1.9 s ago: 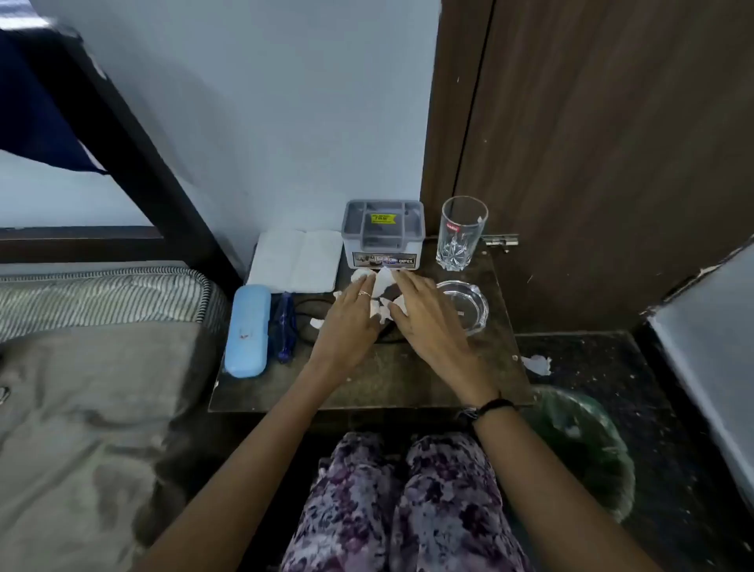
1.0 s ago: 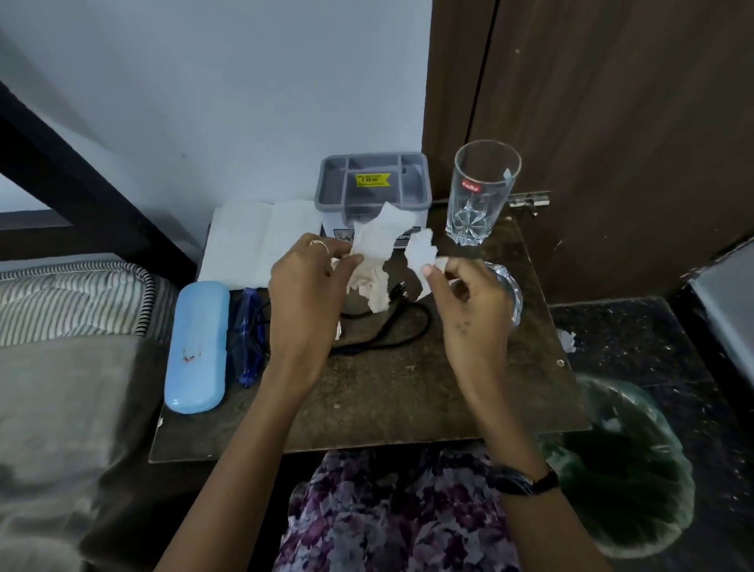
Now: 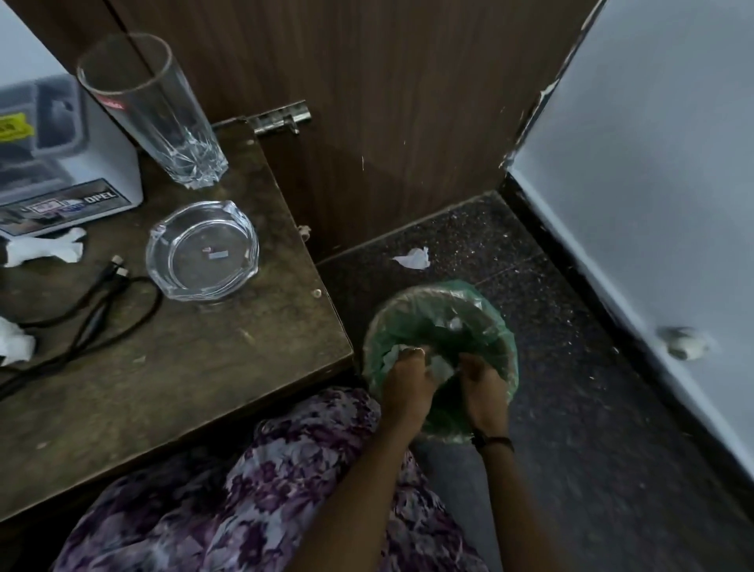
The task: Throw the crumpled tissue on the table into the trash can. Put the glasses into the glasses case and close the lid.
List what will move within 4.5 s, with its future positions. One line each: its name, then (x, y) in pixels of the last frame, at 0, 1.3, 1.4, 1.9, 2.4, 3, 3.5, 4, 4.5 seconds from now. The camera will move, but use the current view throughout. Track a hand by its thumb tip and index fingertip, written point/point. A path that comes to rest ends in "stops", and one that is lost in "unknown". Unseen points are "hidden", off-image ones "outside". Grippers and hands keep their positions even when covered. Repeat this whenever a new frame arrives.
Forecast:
twisted crumpled white tissue: (13, 342) outside (4, 323) (377, 370) hidden hidden hidden hidden hidden
small crumpled white tissue: (45, 248) outside (4, 235) (450, 342) hidden hidden hidden hidden hidden
light blue glasses case: outside outside outside outside outside outside outside outside (48, 382)
left hand: (429, 366)/(427, 346) outside outside (418, 347)/(418, 348) (422, 356)/(426, 343) (48, 381)/(49, 330) outside outside outside
right hand: (462, 369)/(459, 357) outside/(27, 248) (5, 264)/(38, 254) (449, 358)/(454, 357) (441, 357)/(437, 356) (53, 355)/(55, 342) outside outside outside

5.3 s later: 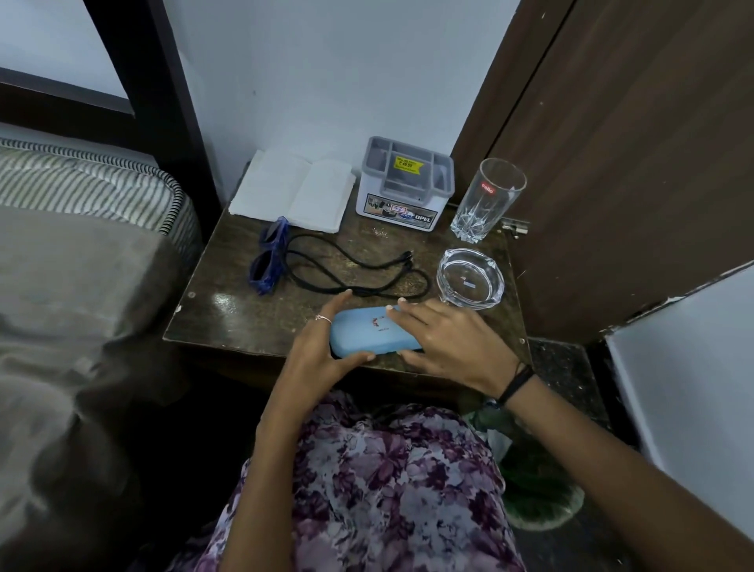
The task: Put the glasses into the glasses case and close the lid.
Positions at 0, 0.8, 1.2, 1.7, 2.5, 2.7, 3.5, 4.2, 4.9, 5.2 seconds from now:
light blue glasses case: (377, 330) (390, 316) (386, 318) (400, 312) (392, 312) (389, 311) (390, 318) (389, 318) (283, 256) (229, 266)
dark blue sunglasses: (269, 255) (269, 255) (269, 255) (269, 255) (393, 260) (393, 323) (389, 328) hidden hidden hidden
left hand: (376, 351)/(350, 287) (370, 351)/(322, 261) (373, 351)/(326, 272) (364, 346)/(344, 310) (376, 347)/(327, 260) (376, 348)/(340, 264) (369, 351)/(347, 283) (377, 346)/(368, 285) (293, 303)/(269, 262) (251, 299)/(225, 274)
right hand: (410, 362)/(400, 315) (395, 271)/(384, 260) (302, 235)/(310, 251) (259, 249)/(282, 252) (417, 259)/(409, 257) (412, 303)/(407, 310) (436, 300)/(420, 281) (415, 337)/(413, 293) (282, 253)/(299, 232) (239, 260)/(241, 251)

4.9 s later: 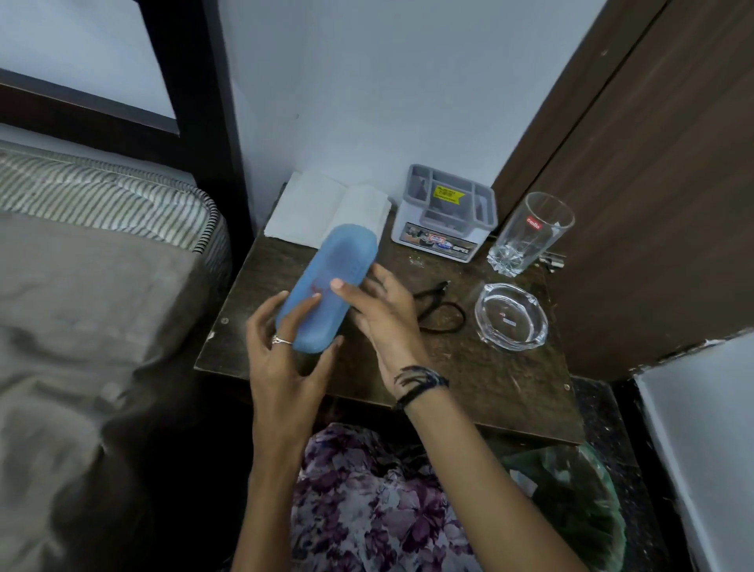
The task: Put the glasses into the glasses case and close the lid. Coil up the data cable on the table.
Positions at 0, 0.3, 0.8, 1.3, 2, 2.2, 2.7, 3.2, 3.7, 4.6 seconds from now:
light blue glasses case: (328, 288) (269, 293) (279, 284) (294, 284) stops
black data cable: (434, 311) (434, 311) (434, 311) (417, 302) (460, 318) (451, 324) (411, 318) (449, 268) (393, 291) (430, 281)
left hand: (338, 340)/(317, 296) (291, 330)/(267, 304) (314, 329)/(298, 306) (403, 261)/(403, 256) (454, 297)/(471, 310) (435, 257)/(456, 263) (380, 249)/(389, 219) (421, 251)/(425, 289) (357, 232)/(368, 211) (413, 293)/(423, 269)
right hand: (329, 285)/(344, 262) (282, 288)/(283, 278) (425, 292)/(420, 278) (420, 291)/(421, 279) (452, 248)/(421, 253) (437, 250)/(414, 262) (378, 299)/(382, 316) (436, 254)/(433, 266) (371, 336)/(364, 316) (450, 251)/(433, 262)

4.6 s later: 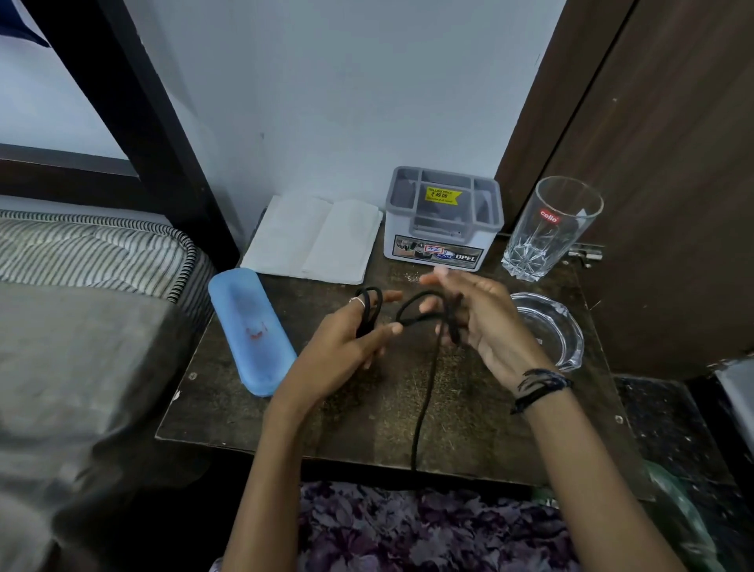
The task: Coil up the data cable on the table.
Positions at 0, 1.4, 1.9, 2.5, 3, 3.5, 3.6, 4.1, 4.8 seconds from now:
black data cable: (406, 310) (391, 284) (343, 266) (394, 290) (390, 322) (362, 311) (370, 284) (390, 261) (359, 275)
left hand: (399, 321)/(407, 291) (389, 308)/(353, 327) (345, 275)/(331, 289) (393, 307)/(366, 320) (385, 282)/(398, 316) (342, 272)/(340, 308) (341, 271)/(326, 313) (359, 288)/(328, 320) (347, 282)/(337, 319)
right hand: (436, 266)/(417, 281) (455, 249)/(443, 253) (430, 289)/(425, 281) (435, 264)/(433, 261) (408, 312)/(393, 301) (366, 347)/(358, 339) (383, 328)/(372, 316) (508, 243)/(487, 236) (464, 258)/(444, 250)

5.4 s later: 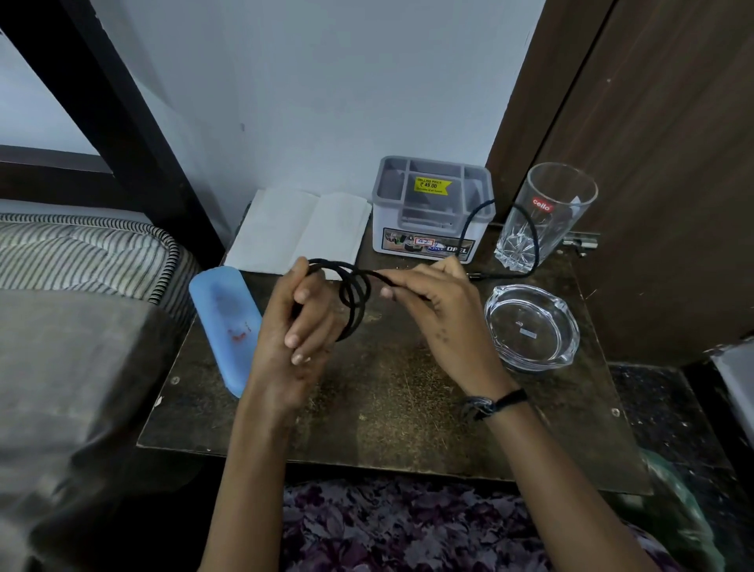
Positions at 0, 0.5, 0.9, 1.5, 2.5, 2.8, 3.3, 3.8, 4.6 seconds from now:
black data cable: (350, 291) (297, 269) (301, 289) (375, 305) (366, 298) (305, 281) (326, 302) (380, 331) (384, 326)
left hand: (313, 256)/(335, 291) (252, 257)/(279, 226) (289, 258)/(280, 221) (387, 275)/(414, 280) (357, 262)/(378, 292) (299, 259)/(309, 232) (345, 283)/(358, 264) (393, 296)/(414, 334) (368, 312)/(395, 254)
right hand: (388, 284)/(375, 265) (391, 292)/(382, 300) (347, 341)/(349, 341) (406, 260)/(391, 270) (404, 277)/(392, 261) (356, 329)/(353, 314) (337, 366)/(324, 335) (376, 283)/(381, 299) (394, 275)/(399, 276)

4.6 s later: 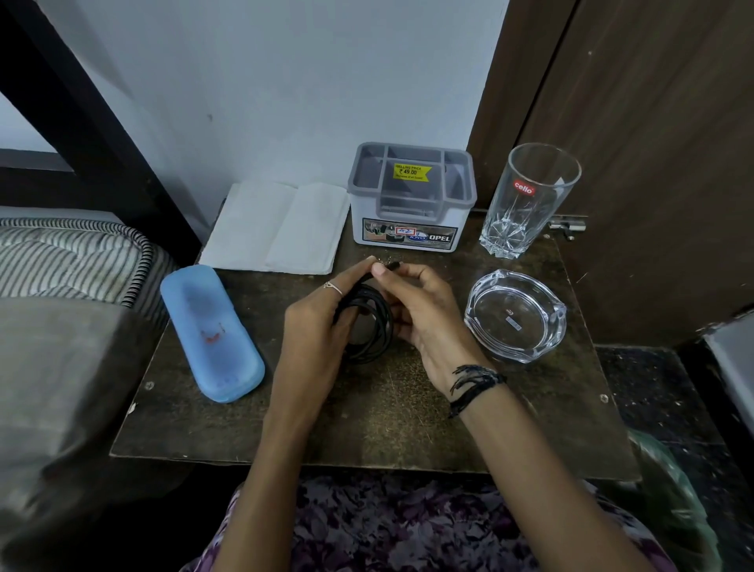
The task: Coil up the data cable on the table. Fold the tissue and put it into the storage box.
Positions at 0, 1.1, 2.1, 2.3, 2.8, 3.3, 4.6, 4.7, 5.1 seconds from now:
black data cable: (364, 321) (351, 300) (349, 307) (351, 308) (348, 312) (329, 316) (307, 315) (307, 315) hidden
flat white tissue sheet: (276, 226) (276, 226) (276, 226) (276, 226) (276, 226) (276, 226) (281, 212) (283, 206) (382, 261)
left hand: (347, 306)/(371, 245) (340, 286)/(339, 283) (341, 292)/(359, 294) (348, 286)/(363, 287) (339, 301)/(330, 276) (311, 285)/(308, 274) (273, 228)/(262, 215) (271, 214)/(260, 206) (337, 240)/(339, 267)
right hand: (372, 267)/(379, 267) (359, 298)/(354, 295) (350, 308)/(342, 278) (352, 293)/(345, 282) (364, 293)/(367, 284) (354, 266)/(358, 270) (295, 231)/(331, 222) (286, 222)/(325, 212) (423, 290)/(438, 247)

